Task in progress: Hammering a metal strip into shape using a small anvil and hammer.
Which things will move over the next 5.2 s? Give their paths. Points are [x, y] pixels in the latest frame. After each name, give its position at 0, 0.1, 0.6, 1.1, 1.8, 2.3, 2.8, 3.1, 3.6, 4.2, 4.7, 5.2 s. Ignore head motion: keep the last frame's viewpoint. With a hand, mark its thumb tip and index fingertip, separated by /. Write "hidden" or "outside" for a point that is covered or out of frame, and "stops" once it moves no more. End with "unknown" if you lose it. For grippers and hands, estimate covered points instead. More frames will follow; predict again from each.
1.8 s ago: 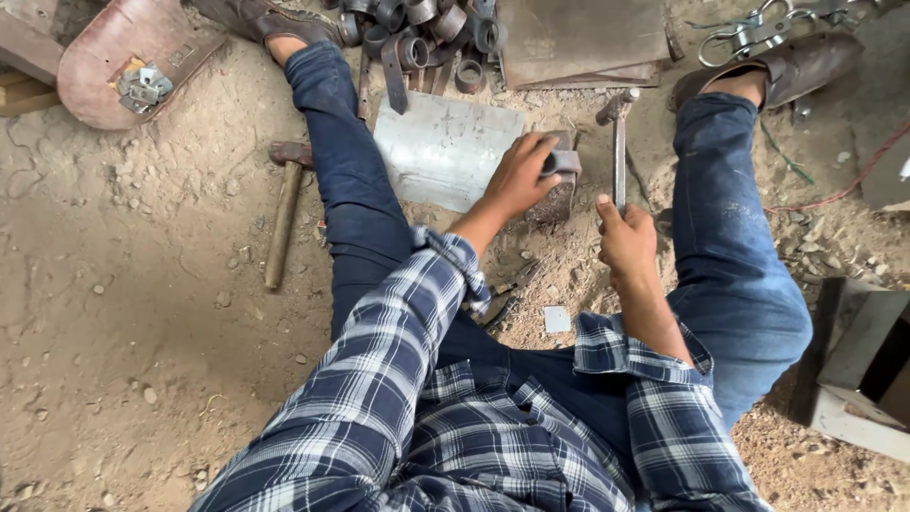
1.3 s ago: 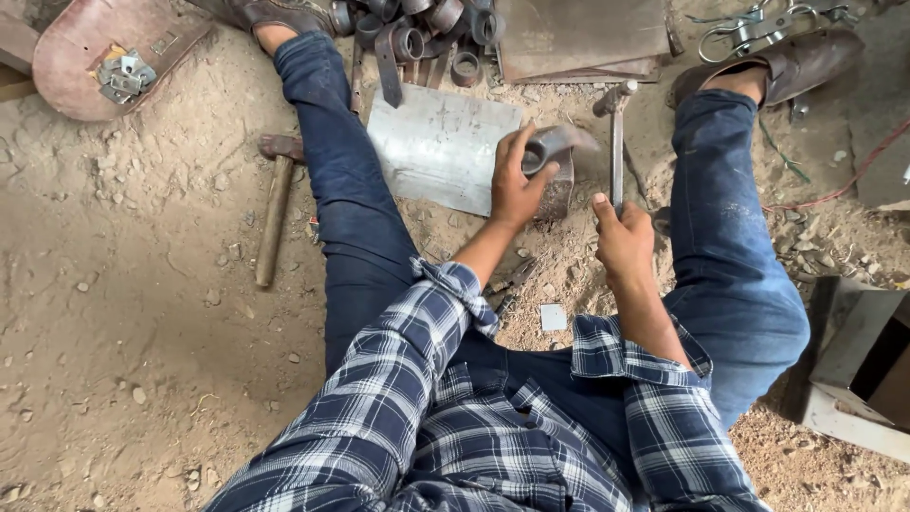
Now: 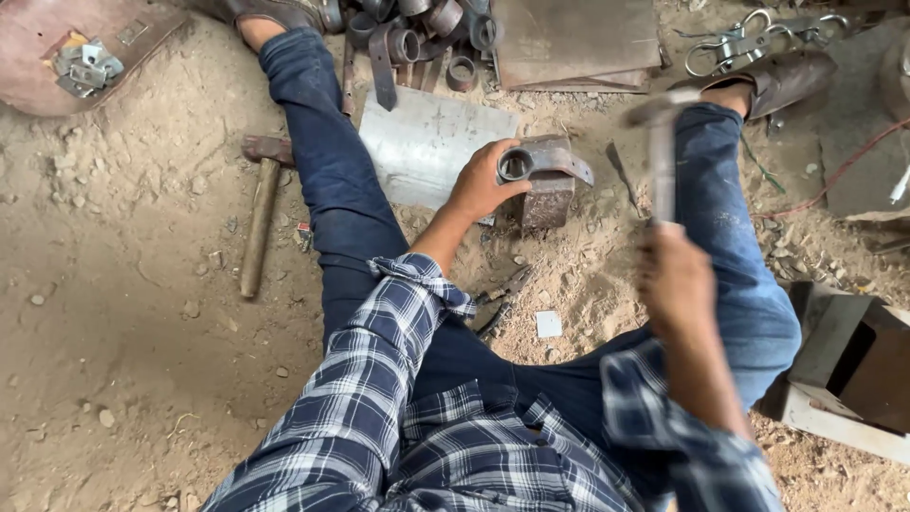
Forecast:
ball-peen hammer with metal handle: [663, 159] [820, 153] [615, 190] hidden hidden [761, 263] [771, 255] [779, 248] [797, 233] [766, 231] [699, 216] [650, 205]
left hand: [529, 187]/[516, 140] [528, 189]/[515, 145] [521, 192]/[508, 149] [519, 185]/[507, 142] [530, 189]/[520, 146] [523, 189]/[509, 144] [533, 189]/[521, 145] [527, 186]/[514, 142] [548, 194]/[540, 125] [535, 189]/[527, 148] [529, 193]/[522, 148] [513, 196]/[504, 152]
right hand: [667, 226]/[642, 247] [776, 257]/[754, 258] [580, 246]/[570, 260] [843, 274]/[811, 289] [871, 300]/[851, 312] [613, 245]/[612, 253] [697, 278]/[688, 288] [641, 223]/[630, 231] [750, 304]/[705, 318] [723, 284]/[689, 299] [698, 246]/[676, 269] [652, 248]/[636, 281]

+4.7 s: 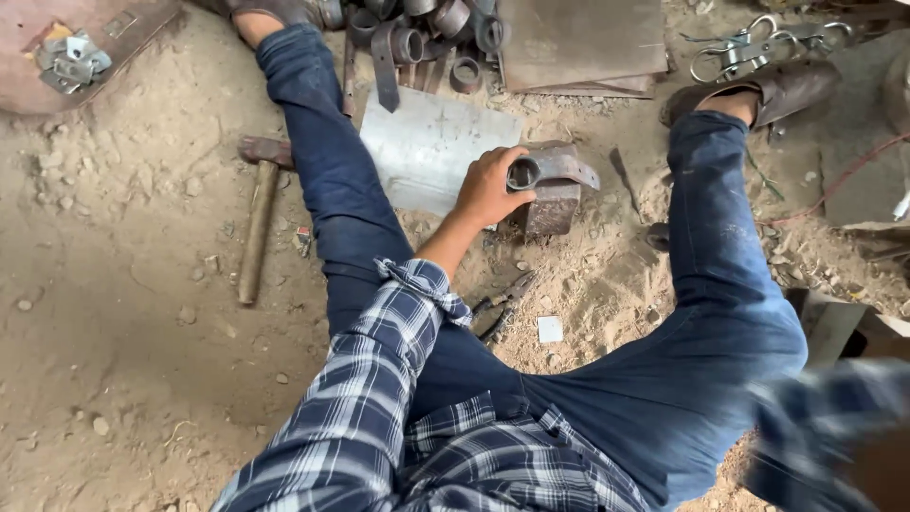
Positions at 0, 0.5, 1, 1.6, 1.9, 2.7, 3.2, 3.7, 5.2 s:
metal strip with rolled ring end: [552, 168] [552, 166] [544, 167] [552, 178] [544, 169] [552, 170] [545, 171] [545, 164] [458, 139]
ball-peen hammer with metal handle: [705, 221] [654, 210] [676, 201] [705, 189] [656, 211] [686, 181] [639, 208] [627, 206] [601, 207]
left hand: [533, 197]/[525, 151] [516, 200]/[507, 155] [522, 196]/[518, 151] [519, 197]/[515, 156] [525, 192]/[513, 154] [542, 190]/[528, 146] [524, 180]/[515, 188] [511, 147]/[523, 166] [444, 144]/[454, 158]
right hand: [700, 250]/[678, 273] [656, 252]/[640, 285] [817, 283]/[802, 298] [694, 242]/[673, 275] [654, 261]/[639, 290] [626, 243]/[627, 275] [631, 253]/[627, 279] [623, 253]/[618, 276] [595, 249]/[596, 272]

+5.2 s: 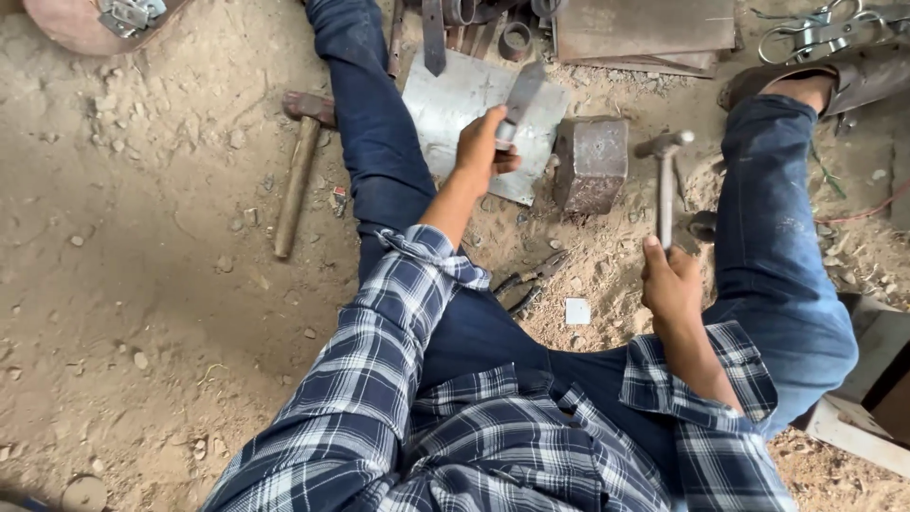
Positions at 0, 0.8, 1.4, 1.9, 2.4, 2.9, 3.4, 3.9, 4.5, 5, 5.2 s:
metal strip with rolled ring end: [518, 104] [502, 133] [501, 133] [502, 131] [504, 127] [503, 128] [515, 135] [511, 127] [518, 128] [598, 141] [603, 143]
ball-peen hammer with metal handle: [664, 192] [618, 195] [616, 196] [616, 193] [617, 191] [618, 192] [616, 191] [615, 192] [614, 190] [700, 170] [672, 172]
left hand: [502, 108]/[509, 124] [487, 146]/[494, 163] [486, 148]/[493, 165] [486, 146]/[494, 162] [484, 133]/[490, 159] [493, 152]/[492, 160] [501, 153]/[497, 159] [496, 138]/[495, 156] [511, 140]/[511, 145] [583, 177]/[590, 119] [582, 174]/[591, 126]
right hand: [651, 237]/[648, 262] [612, 237]/[622, 266] [611, 238]/[620, 267] [611, 239]/[620, 266] [611, 236]/[621, 263] [612, 236]/[620, 264] [610, 236]/[618, 261] [609, 235]/[618, 261] [609, 235]/[615, 260] [664, 214]/[663, 234] [649, 219]/[648, 245]

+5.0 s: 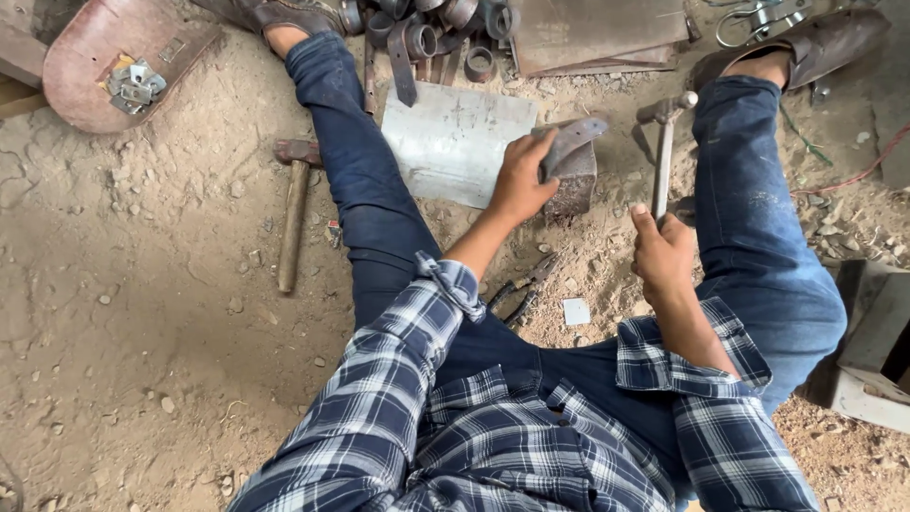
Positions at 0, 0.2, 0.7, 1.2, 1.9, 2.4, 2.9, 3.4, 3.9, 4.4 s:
metal strip with rolled ring end: [566, 145] [573, 147] [574, 157] [570, 153] [573, 156] [578, 157] [579, 161] [583, 163] [582, 151] [590, 150]
ball-peen hammer with metal handle: [664, 159] [638, 165] [609, 176] [614, 182] [659, 186] [695, 190] [645, 189] [688, 209] [698, 172] [725, 148]
left hand: [558, 181]/[554, 126] [558, 179]/[558, 132] [567, 184]/[539, 145] [557, 178]/[541, 135] [556, 184]/[546, 140] [549, 186]/[539, 144] [544, 195]/[541, 157] stops
right hand: [637, 206]/[640, 226] [623, 214]/[627, 238] [615, 222]/[615, 254] [624, 226]/[611, 252] [730, 223]/[700, 255] [702, 239]/[679, 275] [643, 240]/[637, 265] [667, 254]/[659, 262] [673, 222]/[673, 234] [690, 207]/[685, 225]

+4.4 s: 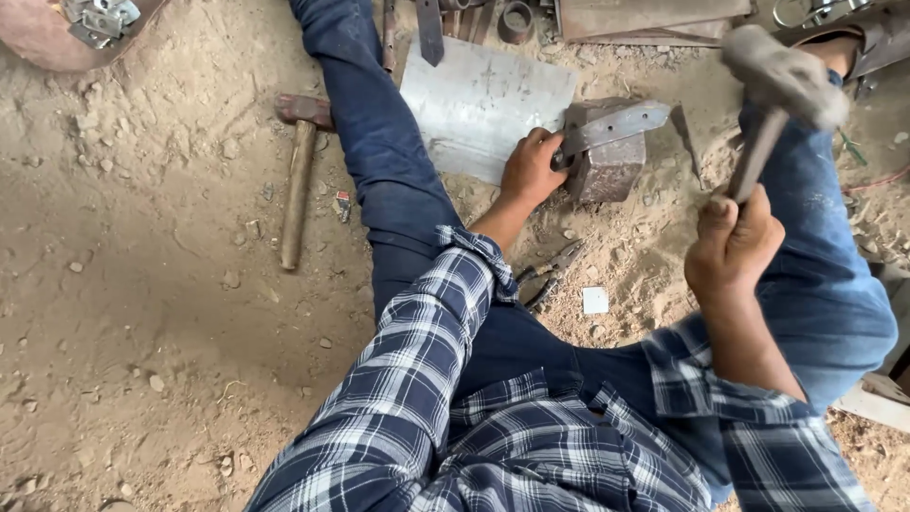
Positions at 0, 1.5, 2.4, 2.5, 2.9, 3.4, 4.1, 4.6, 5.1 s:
metal strip with rolled ring end: [607, 129] [601, 125] [598, 126] [592, 125] [590, 127] [577, 137] stops
ball-peen hammer with metal handle: [764, 135] [643, 166] [697, 161] [650, 161] [619, 170] [687, 135] [675, 162] [612, 169] [675, 128]
left hand: [562, 173]/[561, 135] [564, 173]/[557, 135] [560, 180]/[555, 133] [556, 179]/[549, 137] [553, 182]/[548, 138] [545, 186]/[539, 148] [548, 185]/[538, 145] [545, 183]/[536, 142] [542, 189]/[535, 152]
right hand: [721, 194]/[710, 213] [644, 211]/[652, 225] [673, 193]/[673, 206] [658, 208]/[661, 222] [627, 213]/[632, 225] [674, 174]/[671, 190] [663, 181]/[661, 178] [630, 202]/[635, 212] [647, 179]/[651, 189]

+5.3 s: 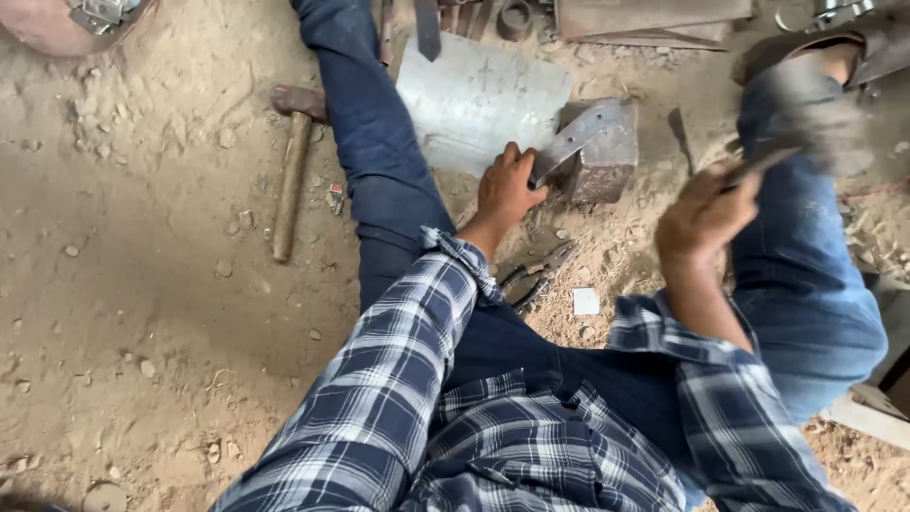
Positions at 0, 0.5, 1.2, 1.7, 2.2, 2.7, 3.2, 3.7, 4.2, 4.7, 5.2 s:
metal strip with rolled ring end: [573, 139] [564, 146] [554, 151] stops
ball-peen hammer with metal handle: [775, 149] [688, 140] [665, 129] [671, 134] [668, 142] [668, 137] [651, 145] [635, 151] [645, 154] [648, 146] [636, 146]
left hand: [544, 193]/[532, 157] [539, 200]/[525, 162] [528, 205]/[518, 166] [529, 207]/[517, 169] [526, 203]/[516, 162] [528, 205]/[517, 163] stops
right hand: [717, 166]/[706, 167] [702, 171]/[688, 176] [659, 175]/[657, 192] [667, 183]/[688, 178] [662, 191]/[665, 197] [666, 182]/[669, 190] [673, 186]/[679, 177] [651, 200]/[647, 215] [655, 199]/[658, 210] [653, 203]/[673, 191] [636, 200]/[635, 211]

